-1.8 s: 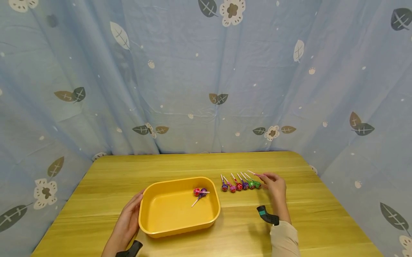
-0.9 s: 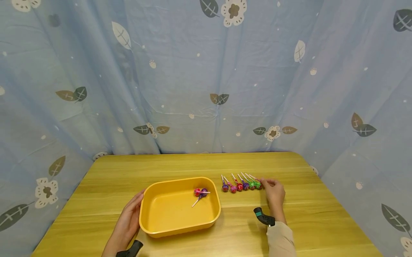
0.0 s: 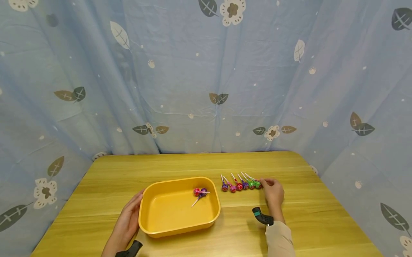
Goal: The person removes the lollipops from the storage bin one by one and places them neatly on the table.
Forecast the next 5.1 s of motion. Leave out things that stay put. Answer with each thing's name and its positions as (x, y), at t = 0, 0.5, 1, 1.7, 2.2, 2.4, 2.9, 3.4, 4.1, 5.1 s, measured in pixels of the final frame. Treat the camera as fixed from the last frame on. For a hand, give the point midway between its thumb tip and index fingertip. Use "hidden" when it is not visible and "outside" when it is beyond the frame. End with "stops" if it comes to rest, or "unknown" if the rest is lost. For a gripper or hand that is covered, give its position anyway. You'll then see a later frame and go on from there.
red-pink lollipop: (199, 192) (199, 192) (199, 192) (199, 192) (199, 192) (199, 192) (199, 192) (199, 192) (197, 196) (190, 200)
right hand: (262, 181) (262, 180) (263, 180) (259, 177) (233, 171) (223, 173) (201, 180) (192, 185) (193, 190) (188, 197)

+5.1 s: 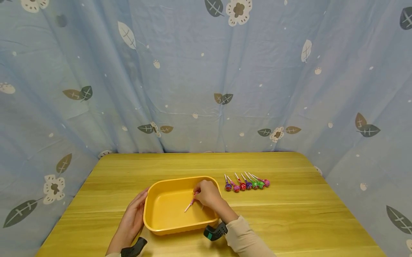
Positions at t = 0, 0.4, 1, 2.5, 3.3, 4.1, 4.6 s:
red-pink lollipop: (194, 198) (195, 195) (201, 189) (223, 181) (237, 181) (253, 178) (263, 178)
right hand: (192, 196) (192, 193) (198, 190) (220, 180) (235, 180) (252, 178) (265, 177)

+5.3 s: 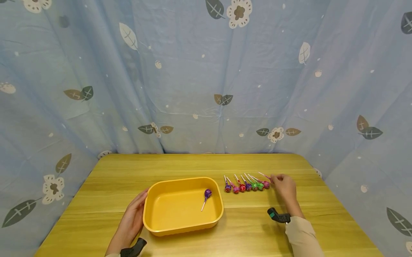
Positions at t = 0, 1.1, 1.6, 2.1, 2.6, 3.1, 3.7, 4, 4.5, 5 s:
purple lollipop: (207, 196) (207, 196) (207, 196) (207, 196) (207, 196) (207, 196) (207, 196) (207, 196) (203, 200) (200, 203)
right hand: (272, 179) (270, 180) (271, 179) (271, 175) (246, 172) (217, 178) (202, 181) (200, 185) (200, 192) (200, 194)

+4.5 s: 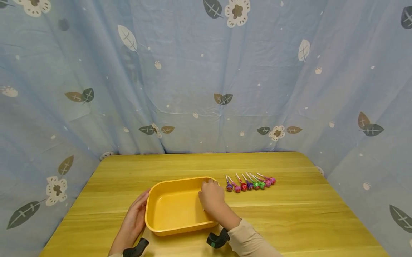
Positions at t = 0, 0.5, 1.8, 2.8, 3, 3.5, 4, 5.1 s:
purple lollipop: (204, 200) (201, 203) (189, 205) (196, 191) (203, 185) (218, 181) (238, 178) (274, 172)
right hand: (201, 192) (201, 193) (188, 201) (197, 188) (205, 184) (220, 179) (240, 177) (277, 172)

